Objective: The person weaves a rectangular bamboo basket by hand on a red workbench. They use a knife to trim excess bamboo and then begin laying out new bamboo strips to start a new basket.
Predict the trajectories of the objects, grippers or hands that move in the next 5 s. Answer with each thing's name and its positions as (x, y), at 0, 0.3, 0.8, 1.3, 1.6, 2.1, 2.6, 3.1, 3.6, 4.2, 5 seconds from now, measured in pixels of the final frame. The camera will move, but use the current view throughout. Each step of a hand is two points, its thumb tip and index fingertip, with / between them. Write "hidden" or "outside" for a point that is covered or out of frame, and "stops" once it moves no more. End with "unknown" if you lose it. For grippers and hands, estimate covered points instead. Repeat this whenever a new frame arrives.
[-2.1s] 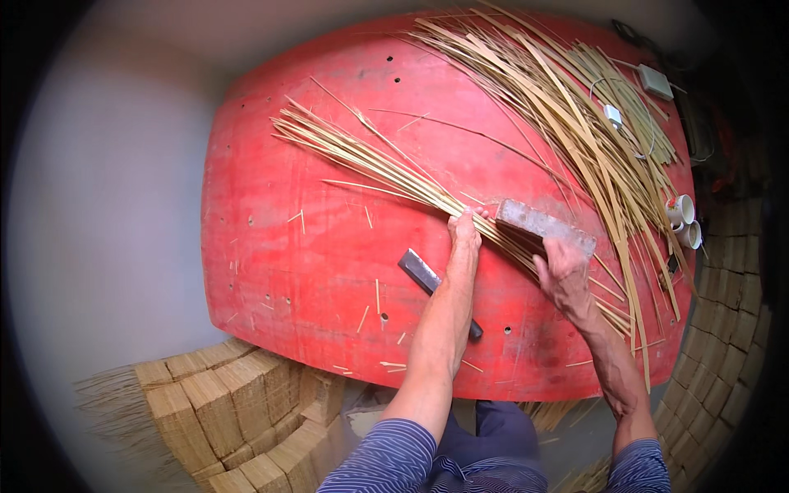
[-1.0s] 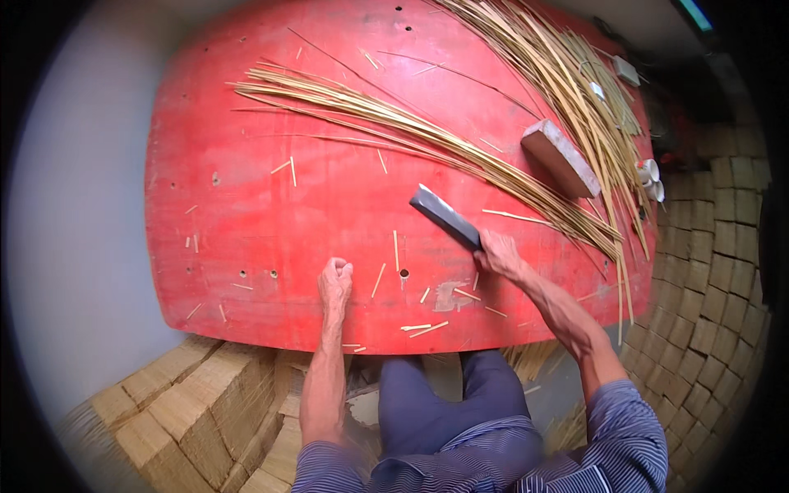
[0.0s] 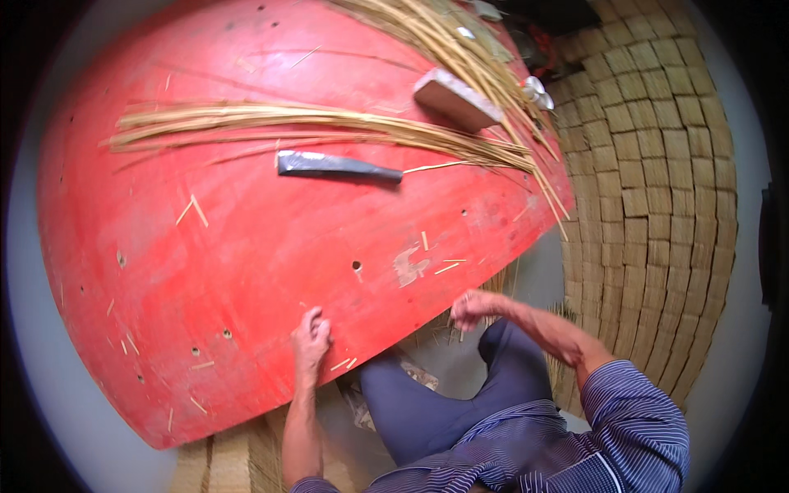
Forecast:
small bunch of bamboo strips: hidden hidden hidden hidden hidden (322, 82) (307, 108) (306, 220) (302, 233) (309, 242) (396, 228)
left hand: (325, 323)/(325, 316) (319, 336)/(324, 338) (356, 382)/(356, 378) (331, 211)/(326, 202) (316, 138)/(318, 146) (334, 148)/(331, 152) (369, 118)/(345, 109) (348, 210)/(340, 198) (311, 220)/(312, 218) (317, 233)/(310, 227) (164, 279)/(176, 270)
right hand: (455, 312)/(454, 317) (537, 164)/(534, 170) (435, 262)/(435, 269) (388, 108)/(386, 104) (366, 122)/(368, 120) (377, 94)/(381, 95) (392, 120)/(394, 113) (386, 204)/(384, 199) (380, 213)/(382, 208) (380, 219)/(379, 214) (441, 210)/(446, 198)

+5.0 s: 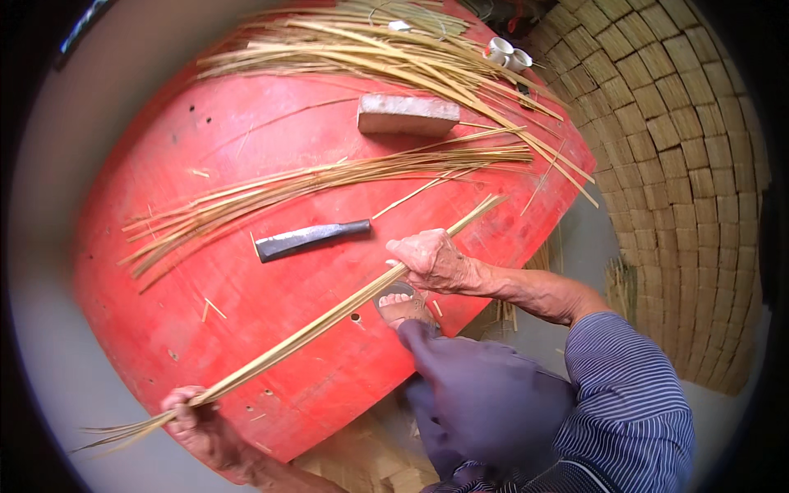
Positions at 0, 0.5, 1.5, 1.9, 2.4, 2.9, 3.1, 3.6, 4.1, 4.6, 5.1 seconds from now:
small bunch of bamboo strips: (327, 320) outside (294, 320) (302, 350) (356, 324) (361, 322) (344, 334) (334, 344) (329, 354) (328, 351) (325, 344)
right hand: (397, 264)/(397, 252) (380, 188)/(386, 187) (425, 235)/(428, 230) (437, 268)/(436, 254) (448, 257)/(451, 249) (442, 249)/(446, 241) (442, 247)/(447, 242) (440, 238)/(444, 235) (366, 318)/(364, 314) (368, 314)/(365, 311) (367, 306)/(365, 303)

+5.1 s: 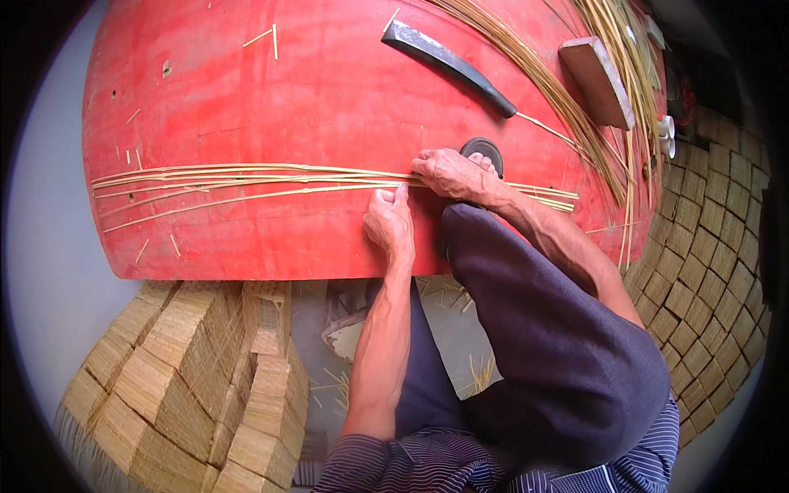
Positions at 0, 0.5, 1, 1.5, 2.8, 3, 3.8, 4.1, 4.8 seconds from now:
left hand: (402, 187)/(395, 205) (401, 192)/(397, 176) (392, 185)/(395, 178) (385, 186)/(389, 180) (331, 187)/(333, 187) (330, 190)/(333, 190) (345, 194)/(346, 194) (348, 184)/(345, 177) (371, 173)/(368, 170)
right hand: (426, 176)/(428, 172) (430, 171)/(432, 168) (432, 173)/(431, 169) (432, 173)/(428, 168) (434, 173)/(439, 174) (431, 176)/(435, 177) (416, 182)/(415, 180) (416, 180)/(411, 181) (455, 160)/(455, 159)

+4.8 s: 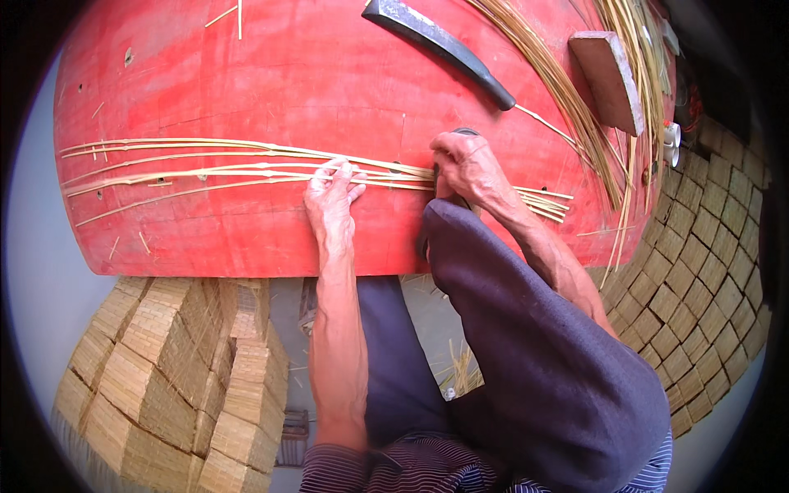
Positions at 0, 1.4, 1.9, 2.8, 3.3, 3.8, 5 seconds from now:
left hand: (345, 164)/(342, 160) (348, 171)/(350, 158) (352, 169)/(351, 158) (345, 167)/(343, 158) (355, 173)/(356, 164) (353, 182)/(354, 173) (346, 184)/(337, 189)
right hand: (440, 154)/(441, 152) (424, 169)/(426, 168) (414, 174)/(418, 172) (426, 168)/(424, 169) (421, 162)/(414, 161) (399, 170)/(401, 160) (404, 174)/(409, 169)

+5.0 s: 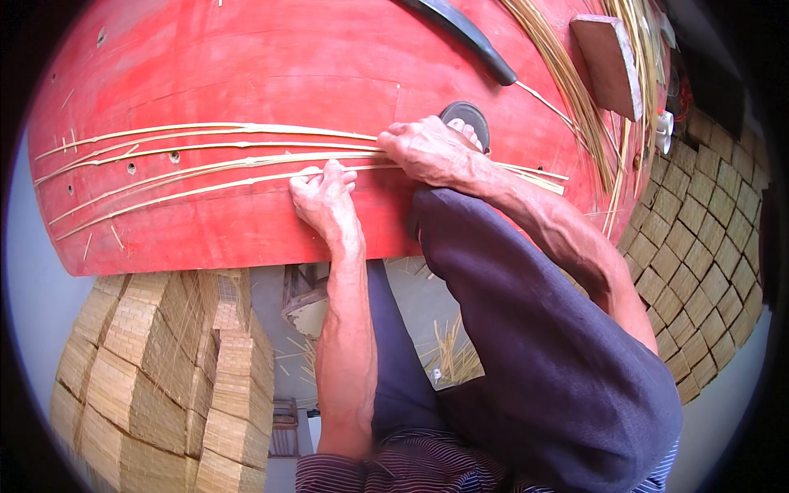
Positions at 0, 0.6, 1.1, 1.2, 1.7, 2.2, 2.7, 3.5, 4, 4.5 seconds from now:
small bunch of bamboo strips: (308, 152) (304, 150) (301, 153) (303, 154) (309, 152) (307, 150) (305, 145) (357, 113) (321, 108) (218, 179)
left hand: (333, 161)/(323, 167) (331, 156)/(318, 147) (322, 159)/(316, 150) (325, 153)/(322, 148) (318, 156)/(330, 144) (322, 146)/(327, 133) (323, 150)/(321, 133) (216, 193)/(232, 148) (193, 211)/(228, 153) (207, 210)/(228, 164)
right hand: (396, 150)/(402, 144) (384, 149)/(383, 145) (383, 153)/(375, 149) (384, 153)/(377, 152) (380, 129)/(379, 126) (402, 144)/(394, 144) (397, 138)/(402, 135) (521, 26)/(523, 29) (534, 28)/(540, 32) (470, 19)/(468, 46)

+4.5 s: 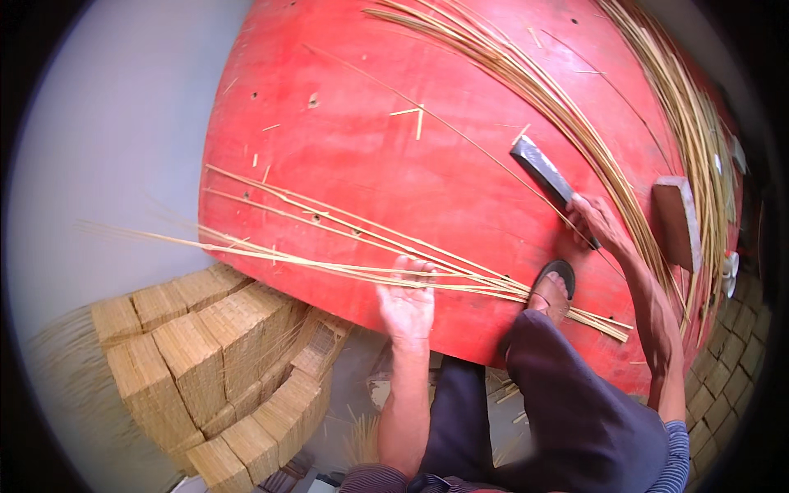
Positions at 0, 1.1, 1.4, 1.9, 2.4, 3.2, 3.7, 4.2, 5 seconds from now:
dark steel knife: (554, 185) (554, 185) (554, 185) (554, 185) (554, 185) (554, 185) (611, 228) stops
small bunch of bamboo strips: (413, 271) (410, 281) (452, 255) stops
single thin bamboo strip: (493, 158) (413, 286) (487, 230) (495, 227) (494, 227) (494, 212) (507, 204) (508, 212) (528, 224)
left hand: (373, 280)/(402, 258) (390, 305)/(388, 294) (432, 306)/(435, 298) (441, 319)/(445, 313) (442, 318)/(449, 317) (459, 312)/(451, 301) (465, 310)/(460, 299) (477, 318)/(471, 301) (498, 324)/(491, 305)
right hand: (577, 196)/(573, 216) (494, 208)/(497, 206) (502, 181)/(507, 174) (529, 93)/(536, 71) (525, 98)/(535, 73) (535, 204)/(541, 189) (612, 242)/(621, 220) (509, 224)/(518, 222) (523, 234)/(531, 231)

